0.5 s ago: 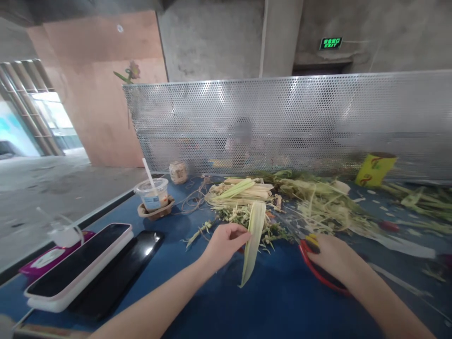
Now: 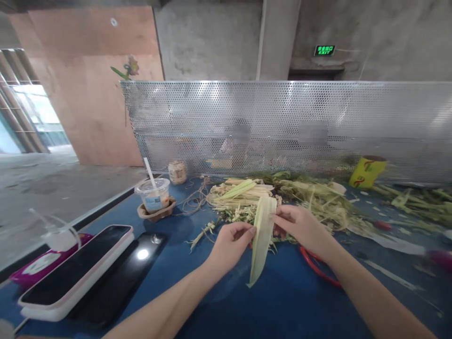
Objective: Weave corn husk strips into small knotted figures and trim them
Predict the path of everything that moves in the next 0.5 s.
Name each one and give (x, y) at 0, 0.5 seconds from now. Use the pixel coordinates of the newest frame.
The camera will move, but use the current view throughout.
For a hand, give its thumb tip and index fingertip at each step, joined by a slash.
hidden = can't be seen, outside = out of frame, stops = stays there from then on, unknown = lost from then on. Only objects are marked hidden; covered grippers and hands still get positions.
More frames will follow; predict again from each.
pale green corn husk strip: (262, 237) (252, 241)
left hand: (257, 228)/(259, 236) (259, 229)/(251, 226)
right hand: (268, 216)/(272, 227) (260, 221)/(263, 230)

